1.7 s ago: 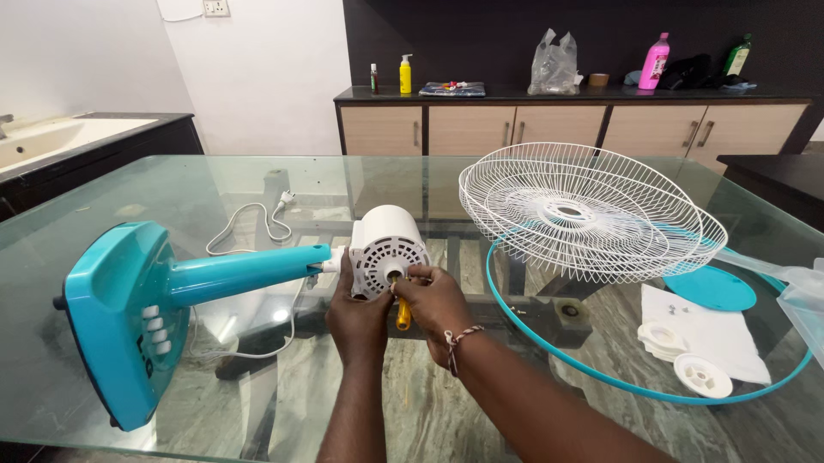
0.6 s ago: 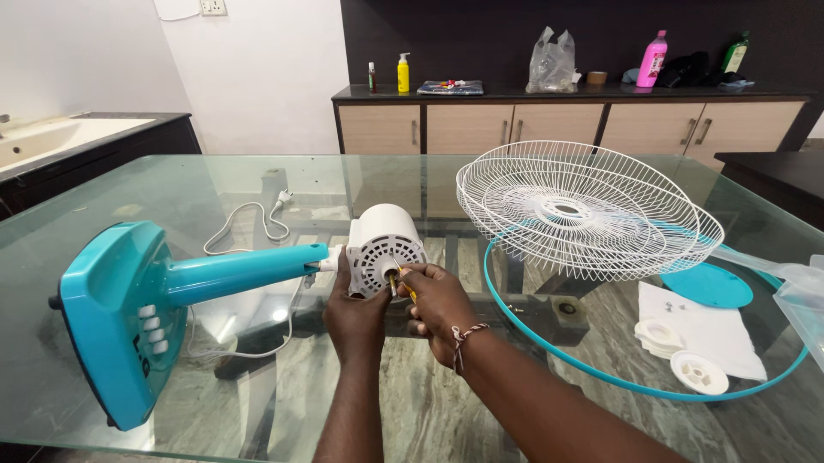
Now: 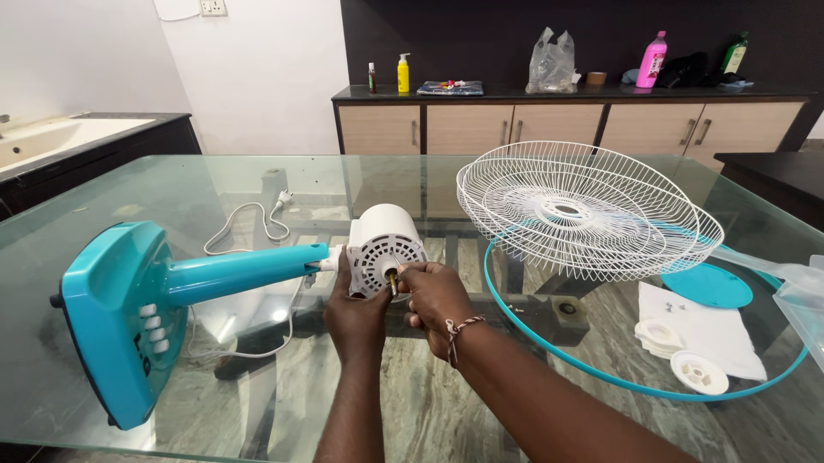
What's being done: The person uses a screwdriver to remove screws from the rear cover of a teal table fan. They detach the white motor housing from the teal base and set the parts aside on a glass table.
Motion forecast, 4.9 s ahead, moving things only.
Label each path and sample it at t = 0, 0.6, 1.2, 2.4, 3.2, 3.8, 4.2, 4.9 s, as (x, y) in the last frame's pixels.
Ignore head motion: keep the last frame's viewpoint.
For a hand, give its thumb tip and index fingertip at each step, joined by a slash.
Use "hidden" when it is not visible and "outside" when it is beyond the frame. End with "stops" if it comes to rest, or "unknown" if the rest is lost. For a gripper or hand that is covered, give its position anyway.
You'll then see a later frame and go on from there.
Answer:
yellow-handled screwdriver: (407, 288) (404, 267) (405, 268) (416, 275) (408, 275) (423, 266) (433, 260) (400, 254)
right hand: (402, 271)/(400, 275) (398, 274)/(409, 267) (407, 269)/(399, 274) (405, 282)/(418, 276) (410, 276)/(408, 284) (406, 275)/(407, 280) (403, 263)/(416, 268) (389, 257)/(404, 254)

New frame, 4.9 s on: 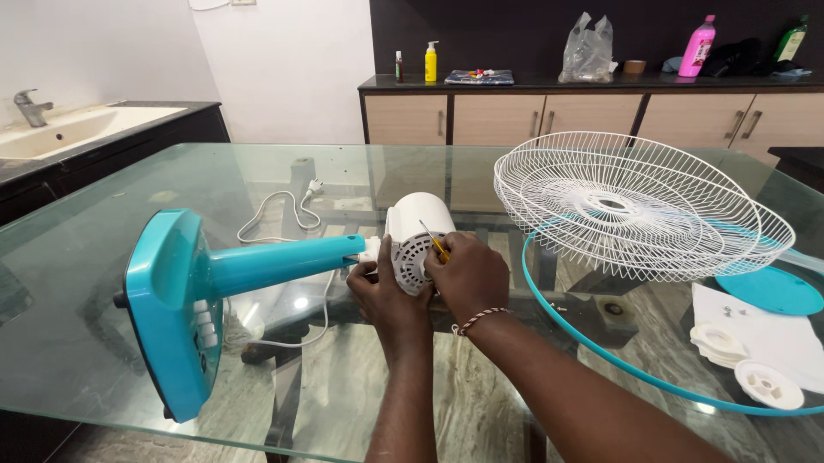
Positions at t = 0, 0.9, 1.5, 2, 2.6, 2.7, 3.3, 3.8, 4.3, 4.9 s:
yellow-handled screwdriver: (439, 248) (444, 237) (448, 243) (450, 243) (449, 248) (451, 248) (449, 241) (456, 250) stops

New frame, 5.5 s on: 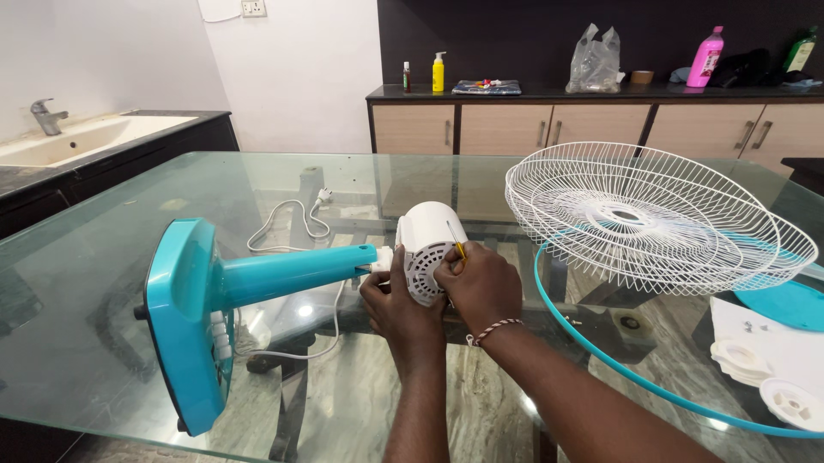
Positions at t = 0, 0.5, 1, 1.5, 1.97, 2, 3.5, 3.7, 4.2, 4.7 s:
yellow-handled screwdriver: (461, 251) (450, 250) (455, 250) (455, 253) (515, 270) (523, 273) (491, 291) (494, 286) stops
white vented motor cover: (427, 273) (426, 272) (427, 272) (426, 272) (445, 274) (445, 275) (439, 277) (438, 275) (435, 283) (434, 289)
left hand: (444, 301)/(397, 247) (442, 294)/(397, 246) (443, 297)/(398, 248) (446, 295)/(398, 246) (445, 299)/(400, 249) (445, 299)/(400, 250) (439, 300)/(397, 267) (440, 300)/(396, 268) (440, 294)/(395, 269) (416, 272)/(409, 288)
right hand: (440, 269)/(452, 267) (442, 264)/(460, 260) (441, 262)/(456, 259) (439, 271)/(461, 267) (495, 286)/(513, 287) (504, 286)/(522, 289) (464, 293)/(480, 260) (467, 284)/(471, 267) (468, 287)/(472, 276) (468, 279)/(468, 279)

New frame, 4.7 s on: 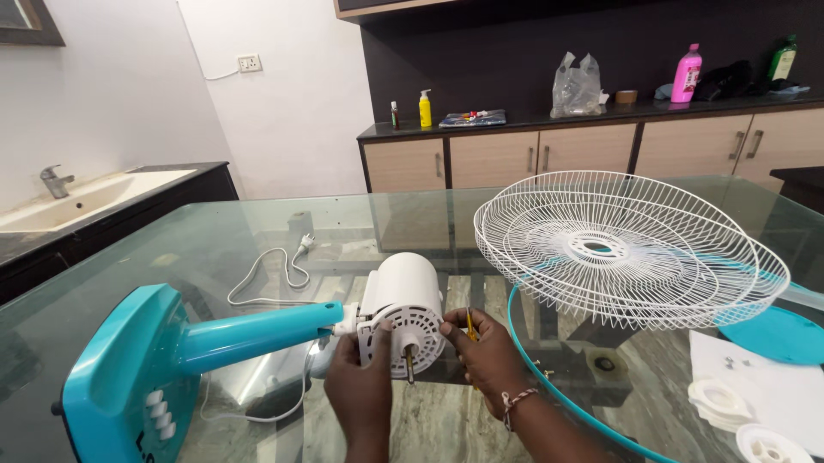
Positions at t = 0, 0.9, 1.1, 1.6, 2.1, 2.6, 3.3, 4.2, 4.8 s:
yellow-handled screwdriver: (471, 332) (470, 317) (477, 313) (486, 311) (482, 307) (481, 307) (470, 307) (487, 307) (469, 312)
white vented motor cover: (406, 340) (412, 339) (420, 338) (425, 336) (423, 333) (421, 333) (435, 334) stops
left hand: (385, 325)/(381, 340) (387, 331)/(369, 335) (387, 326)/(386, 338) (401, 329)/(391, 326) (394, 319)/(394, 303) (391, 322)/(395, 299) (428, 314)/(425, 297) (421, 310)/(422, 298) (423, 309)/(425, 298)
right hand: (440, 327)/(442, 325) (443, 316)/(440, 315) (448, 313)/(447, 310) (454, 305)/(452, 309) (452, 307)/(454, 309) (451, 309)/(454, 315) (452, 312)/(445, 306) (465, 311)/(467, 310) (464, 311)/(463, 311)

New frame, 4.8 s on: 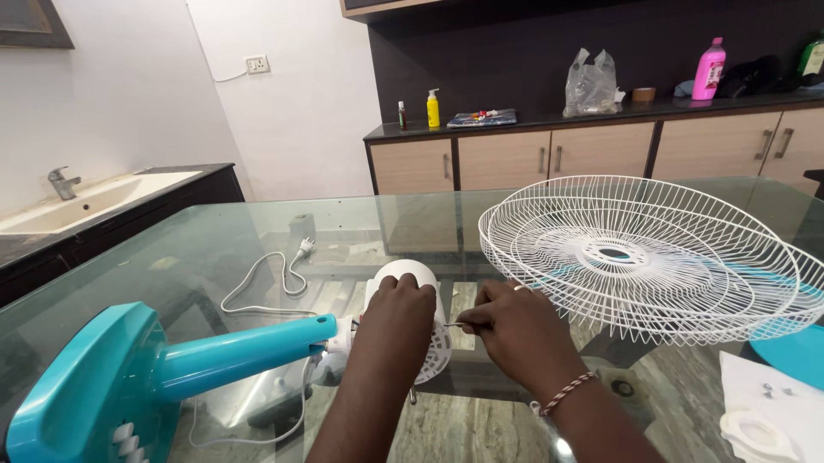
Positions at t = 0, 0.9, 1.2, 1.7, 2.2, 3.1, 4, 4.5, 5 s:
yellow-handled screwdriver: (469, 327) (460, 347) (462, 343) (462, 334) (476, 331) (471, 323) (473, 322) (474, 303) (469, 302)
teal table fan with white motor: (211, 361) (197, 389) (180, 390) (186, 386) (201, 387) (197, 389) (197, 394) (203, 372) (228, 353)
white vented motor cover: (436, 351) (424, 355) (411, 351) (407, 348) (417, 353) (409, 339) (409, 344) (399, 334) (393, 292)
left hand: (421, 322)/(422, 311) (427, 324)/(418, 312) (394, 322)/(409, 304) (393, 319)/(388, 309) (430, 306)/(409, 313) (371, 337)/(354, 319) (358, 358)/(346, 317) (349, 335)/(352, 312) (355, 296)/(356, 278)
right hand: (464, 326)/(462, 326) (439, 358)/(449, 344) (426, 358)/(429, 345) (435, 339)/(434, 336) (444, 324)/(443, 329) (449, 321)/(449, 331) (448, 311)/(442, 328) (441, 290)/(440, 322) (426, 310)/(437, 263)

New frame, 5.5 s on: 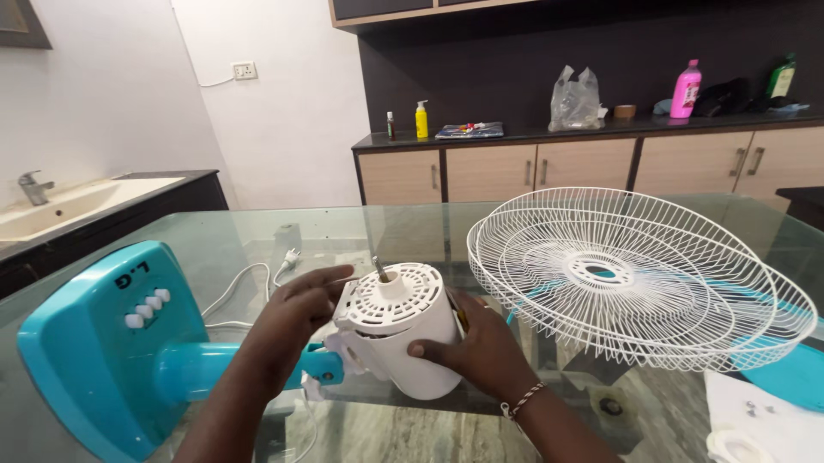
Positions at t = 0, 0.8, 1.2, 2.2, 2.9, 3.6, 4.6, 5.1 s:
teal table fan with white motor: (215, 369) (229, 364) (231, 362) (225, 366) (214, 362) (283, 366) (266, 361) (229, 360)
white vented motor cover: (393, 296) (398, 288) (402, 287) (402, 291) (408, 286) (370, 294) (381, 244) (381, 293)
left hand: (334, 302)/(352, 273) (417, 321)/(371, 254) (423, 319)/(385, 258) (424, 334)/(384, 263) (424, 311)/(407, 268) (420, 296)/(416, 270) (418, 281)/(395, 198) (424, 314)/(367, 239)
right hand: (407, 352)/(433, 288) (405, 351)/(431, 283) (412, 353)/(427, 299) (411, 360)/(426, 288) (400, 360)/(420, 283) (409, 366)/(421, 282) (403, 360)/(419, 278) (405, 356)/(428, 280)

